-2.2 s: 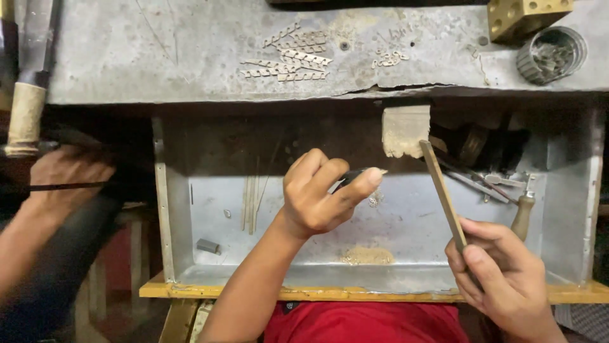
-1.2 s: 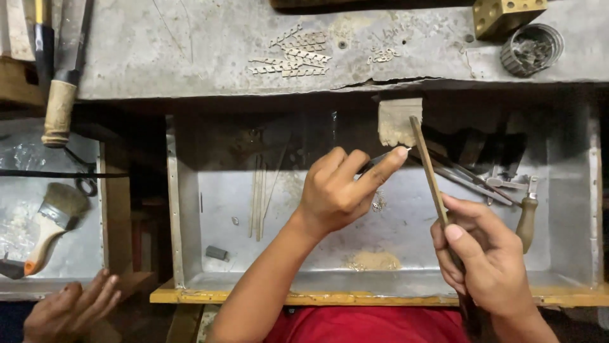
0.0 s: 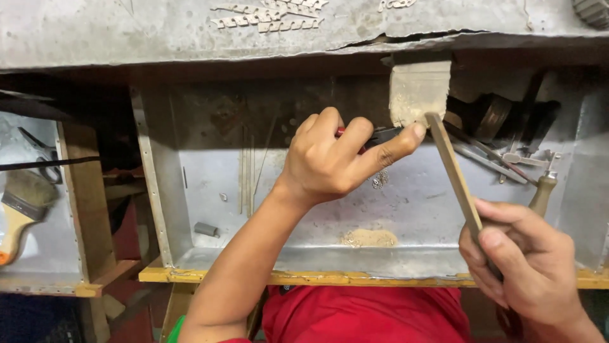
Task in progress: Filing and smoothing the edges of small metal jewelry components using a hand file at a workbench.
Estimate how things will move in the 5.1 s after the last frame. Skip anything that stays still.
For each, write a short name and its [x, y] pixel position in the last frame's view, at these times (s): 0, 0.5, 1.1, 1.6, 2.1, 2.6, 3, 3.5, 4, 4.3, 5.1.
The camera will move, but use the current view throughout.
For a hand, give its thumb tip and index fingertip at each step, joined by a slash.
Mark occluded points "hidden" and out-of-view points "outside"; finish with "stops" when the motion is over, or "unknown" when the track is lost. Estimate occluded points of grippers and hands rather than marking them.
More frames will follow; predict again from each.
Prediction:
flat hand file with dark handle: [474, 224] [479, 209] [481, 195] [459, 148] [527, 170] [519, 181] [502, 179] [462, 225] [476, 185] [464, 211] [440, 162]
red-handled pliers: [369, 139] [370, 139] [370, 137] [372, 143] [385, 217] [395, 223] [382, 170] [377, 140] stops
small metal jewelry link: [424, 125] hidden hidden hidden [443, 190] [446, 191] [435, 154] [425, 130] hidden hidden hidden
left hand: [398, 127]/[421, 129] [397, 129]/[424, 127] [398, 128]/[422, 128] [377, 133]/[419, 126] [410, 217]/[426, 190] [417, 221]/[431, 192] [396, 173]/[420, 157] [391, 133]/[420, 134] [400, 131]/[419, 134] [400, 134]/[421, 137] [387, 136]/[418, 136]
right hand: [489, 238]/[478, 202] [493, 229]/[486, 188] [498, 220]/[489, 179] [435, 177]/[459, 116] [453, 192]/[451, 183] [455, 194]/[457, 190] [500, 213]/[485, 147] [480, 247]/[470, 214] [495, 221]/[491, 179] [471, 227]/[463, 201] [446, 183]/[449, 152]

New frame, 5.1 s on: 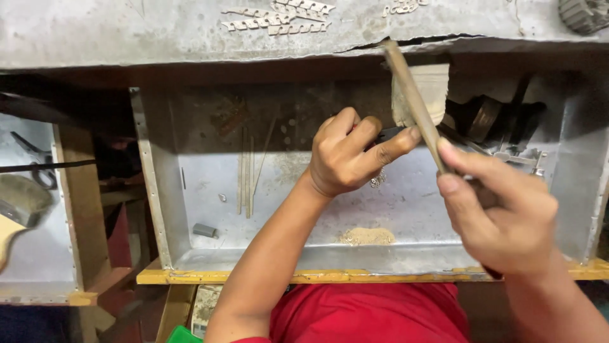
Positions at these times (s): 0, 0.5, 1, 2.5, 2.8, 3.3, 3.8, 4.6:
flat hand file with dark handle: [440, 157] [525, 194] [525, 176] [465, 193] [455, 218] [471, 246] [460, 270] [459, 279]
red-handled pliers: [381, 138] [277, 160] [311, 196] [280, 137] [266, 130] [323, 132] [312, 152] hidden
small metal jewelry link: hidden [288, 163] [335, 207] [278, 115] [258, 125] [330, 125] hidden hidden
left hand: [389, 133]/[420, 132] [295, 155]/[280, 166] [331, 172]/[326, 214] [290, 125]/[260, 110] [295, 114]/[297, 111] [362, 137]/[355, 122] [332, 150]/[343, 140] [306, 157]/[320, 154]
right hand: [446, 177]/[448, 148] [521, 207]/[534, 183] [526, 215]/[537, 172] [436, 192]/[430, 183] [443, 219]/[431, 203] [466, 236]/[465, 228] [451, 278]/[452, 258] [455, 287]/[454, 265]

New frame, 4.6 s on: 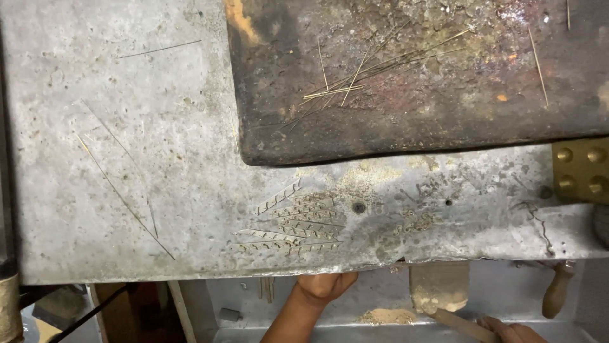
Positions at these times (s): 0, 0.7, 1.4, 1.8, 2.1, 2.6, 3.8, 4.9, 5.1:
flat hand file with dark handle: [485, 334] [487, 332] [492, 315] [426, 296] [398, 280] [416, 294] outside outside outside
red-handled pliers: hidden hidden [320, 223] [313, 280] [300, 311] outside outside [389, 331] [392, 313]
small metal jewelry link: hidden hidden hidden hidden [299, 272] [257, 302] outside [435, 314] [436, 301]
left hand: [319, 248]/[333, 245] [334, 253]/[350, 245] [325, 235]/[342, 229] [310, 265]/[334, 282] [290, 277]/[299, 307] [282, 316]/[256, 325] outside [396, 332]/[427, 315] [402, 306]/[432, 308]
right hand: outside/[479, 317] [481, 340]/[478, 317] [487, 313]/[483, 296] [421, 301]/[409, 287] [395, 286]/[381, 276] [406, 289]/[406, 283] outside outside/[479, 329] outside

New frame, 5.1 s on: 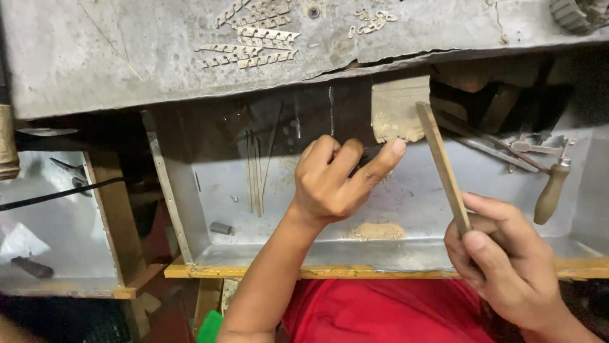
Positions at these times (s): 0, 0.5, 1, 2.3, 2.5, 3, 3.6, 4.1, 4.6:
flat hand file with dark handle: [461, 217] [465, 243] [455, 212] [463, 232] [461, 212] [479, 230] [521, 219] [488, 221] [499, 229]
red-handled pliers: [364, 159] [362, 152] [362, 151] [362, 165] [361, 158] [369, 153] [313, 193] [300, 137] [321, 136]
left hand: [374, 155]/[401, 145] [375, 145]/[403, 147] [365, 141]/[404, 145] [379, 159]/[400, 142] [375, 158]/[405, 142] [388, 156]/[407, 146] [338, 197]/[323, 168] [300, 156]/[312, 149] [318, 156]/[331, 146]
right hand: [475, 238]/[462, 193] [476, 262]/[461, 216] [466, 233]/[455, 177] [477, 253]/[466, 212] [465, 224]/[460, 189] [491, 253]/[478, 211] [519, 225]/[529, 269] [494, 240]/[492, 201] [459, 228]/[454, 227]

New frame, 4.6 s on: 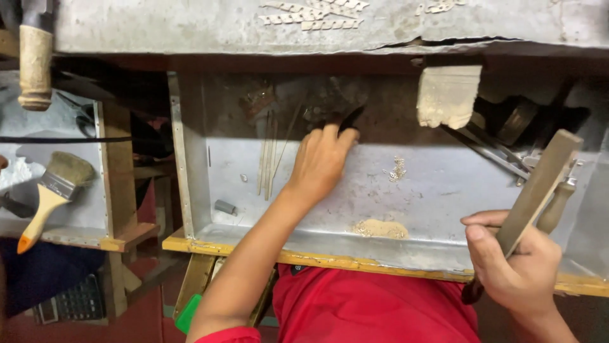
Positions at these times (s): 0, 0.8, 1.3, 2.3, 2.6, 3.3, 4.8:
flat hand file with dark handle: [512, 229] [544, 205] [550, 197] [549, 194] [552, 194] [536, 188] [486, 218]
red-handled pliers: [343, 124] [440, 207] [450, 215] [437, 230] [431, 234] [437, 213] [400, 137]
small metal jewelry link: hidden [475, 212] [485, 205] [477, 199] [482, 206] [475, 181] [442, 133]
left hand: [337, 143]/[351, 135] [436, 215]/[441, 179] [439, 211]/[465, 197] [418, 225]/[472, 196] [416, 236]/[467, 205] [440, 204]/[466, 184] [421, 143]/[440, 136]
right hand: [473, 224]/[466, 224] [486, 214]/[477, 209] [494, 205]/[483, 204] [485, 203]/[476, 199] [487, 208]/[476, 198] [511, 214]/[503, 161] [493, 235]/[492, 202]

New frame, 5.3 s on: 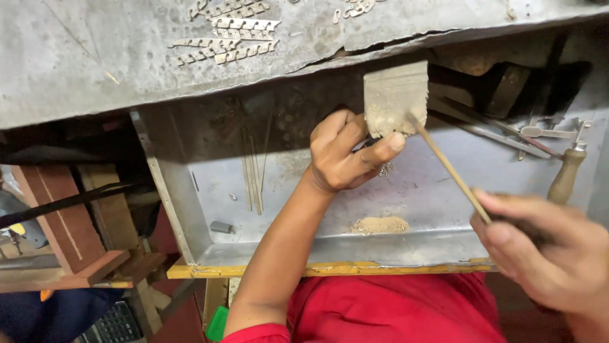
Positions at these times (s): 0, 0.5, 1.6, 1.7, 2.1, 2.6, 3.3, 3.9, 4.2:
flat hand file with dark handle: [482, 214] [466, 177] [420, 149] [444, 160] [444, 168] [478, 203] [452, 183] [455, 176] [447, 202]
red-handled pliers: [366, 144] [363, 143] [367, 145] [366, 143] [369, 143] [367, 146] [369, 146] [371, 144] [359, 159]
left hand: [384, 144]/[401, 139] [385, 136]/[396, 139] [391, 144]/[399, 142] [381, 138]/[401, 140] [384, 143]/[403, 142] [383, 140]/[403, 142] [387, 146]/[404, 142] [388, 142]/[407, 141] [383, 163]/[403, 146]
right hand: [494, 232]/[481, 193] [475, 197]/[470, 149] [429, 181]/[419, 144] [454, 185]/[451, 148] [446, 192]/[443, 155] [483, 225]/[477, 187] [454, 199]/[452, 168] [458, 200]/[454, 165] [411, 227]/[422, 168]

